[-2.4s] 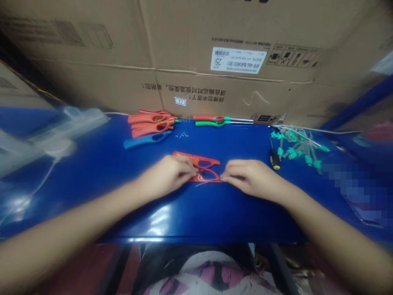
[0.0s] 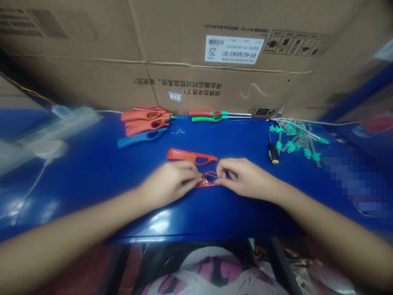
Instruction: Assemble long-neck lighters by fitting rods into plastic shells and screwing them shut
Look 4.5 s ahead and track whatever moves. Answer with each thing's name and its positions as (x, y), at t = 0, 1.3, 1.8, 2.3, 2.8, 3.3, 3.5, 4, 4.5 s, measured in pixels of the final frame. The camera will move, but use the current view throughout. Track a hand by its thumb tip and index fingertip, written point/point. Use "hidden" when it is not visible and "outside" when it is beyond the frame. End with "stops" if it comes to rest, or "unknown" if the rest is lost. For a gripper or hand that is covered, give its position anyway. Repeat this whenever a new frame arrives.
left hand: (200, 181)/(203, 182) (200, 182)/(208, 181) (202, 187)/(208, 177) stops
right hand: (218, 180)/(221, 181) (214, 178)/(210, 177) (214, 181)/(210, 183) (217, 179)/(219, 181) (216, 179)/(224, 185) stops

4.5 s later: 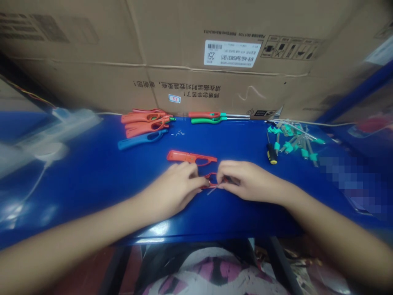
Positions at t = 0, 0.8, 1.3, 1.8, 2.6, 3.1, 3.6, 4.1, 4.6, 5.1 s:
red lighter shell half with metal rod: (209, 181) (210, 181) (210, 181) (210, 180) (210, 174) (213, 173) (213, 173) (211, 173) stops
green plastic trigger: hidden hidden hidden hidden hidden hidden hidden (248, 142) (237, 155) (231, 156)
left hand: (202, 188)/(207, 187) (200, 188)/(206, 187) (202, 188)/(208, 186) (201, 188)/(207, 185) (199, 182)/(208, 178) (195, 181)/(210, 176) (191, 180)/(209, 177) (194, 180)/(208, 175) (194, 179)/(207, 174) (197, 180)/(204, 175)
right hand: (221, 185)/(221, 186) (225, 181)/(222, 184) (224, 181)/(222, 186) (222, 180)/(222, 183) (222, 179)/(220, 179) (259, 131)/(253, 127) (274, 132)/(271, 132) (238, 140)/(235, 143) (226, 151)/(234, 155) (233, 154)/(229, 153)

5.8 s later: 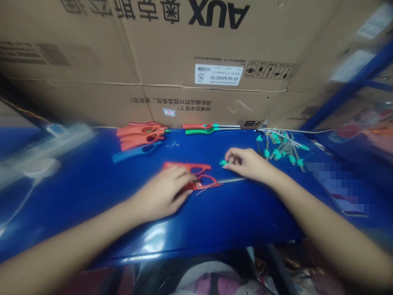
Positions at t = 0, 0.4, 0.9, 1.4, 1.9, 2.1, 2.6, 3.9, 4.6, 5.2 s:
red lighter shell half with metal rod: (202, 184) (202, 183) (198, 186) (195, 189) (194, 190) (193, 190) (194, 190) (204, 186) stops
green plastic trigger: (223, 163) (223, 163) (205, 181) (203, 184) stops
left hand: (190, 189)/(199, 183) (190, 190)/(198, 184) (191, 193)/(199, 184) (191, 194)/(200, 186) (190, 194)/(199, 187) (191, 195)/(199, 188) (192, 194)/(199, 185) (194, 194)/(205, 188) (191, 192)/(205, 186) (189, 192)/(205, 182)
right hand: (224, 167)/(227, 164) (225, 167)/(229, 166) (213, 182)/(211, 184) (212, 186)/(211, 189) (211, 187)/(212, 190) (211, 188)/(212, 191) (213, 189)/(212, 191) (222, 176)/(218, 179) (270, 143)/(269, 140) (273, 145)/(273, 139)

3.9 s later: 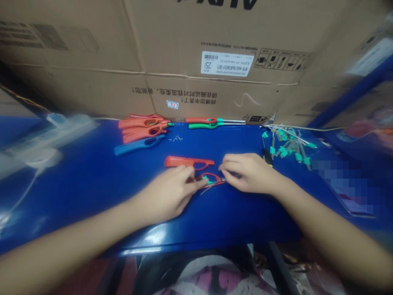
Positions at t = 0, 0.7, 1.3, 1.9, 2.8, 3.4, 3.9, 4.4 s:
small clear gas tank with valve: hidden hidden hidden (243, 132) (198, 170) (194, 169) (197, 174) (198, 177)
left hand: (197, 189)/(208, 184) (193, 187)/(208, 182) (191, 187)/(208, 177) (193, 186)/(207, 177) (199, 175)/(201, 174) (199, 176)/(199, 167) (201, 180)/(201, 173) (199, 177)/(204, 177)
right hand: (226, 172)/(222, 174) (276, 139)/(275, 136) (278, 141)/(278, 136) (248, 135)/(247, 134) (204, 193)/(202, 186) (211, 184)/(212, 185) (210, 181)/(214, 179) (208, 179)/(210, 180)

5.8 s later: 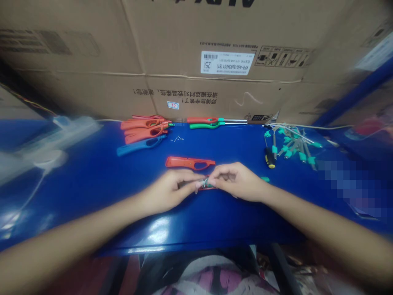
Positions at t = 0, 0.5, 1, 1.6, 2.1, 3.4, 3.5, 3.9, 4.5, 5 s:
left hand: (202, 185)/(209, 182) (203, 186)/(210, 182) (204, 183)/(210, 181) (203, 185)/(207, 178) (204, 183)/(209, 182) (204, 183)/(208, 183) (204, 183)/(208, 183) (205, 181)/(207, 184) (199, 183)/(201, 178) (196, 188)/(196, 187)
right hand: (207, 184)/(210, 187) (207, 183)/(210, 186) (205, 181)/(209, 184) (208, 177)/(213, 179) (207, 176)/(211, 178) (207, 178)/(211, 179) (208, 178)/(211, 178) (208, 176)/(212, 177) (210, 175)/(208, 175) (212, 175)/(210, 176)

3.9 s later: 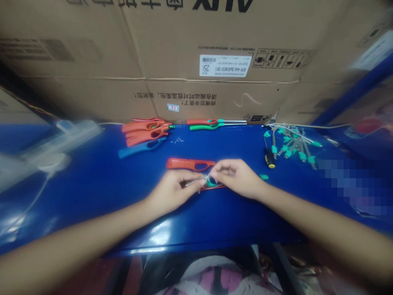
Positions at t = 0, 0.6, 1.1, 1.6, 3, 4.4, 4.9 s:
small clear gas tank with valve: (198, 180) (198, 180) (197, 185) (197, 186) (197, 187) (201, 189) (201, 188)
left hand: (206, 182)/(208, 185) (200, 184)/(201, 178) (197, 189)/(197, 187) (196, 188)/(198, 189) (193, 187)/(198, 191) (200, 190)/(206, 190) (200, 190)/(207, 189)
right hand: (208, 177)/(212, 177) (210, 175)/(209, 176) (212, 176)/(211, 176) (212, 176)/(211, 178) (218, 194)/(208, 190) (213, 188)/(209, 186) (214, 181)/(213, 183)

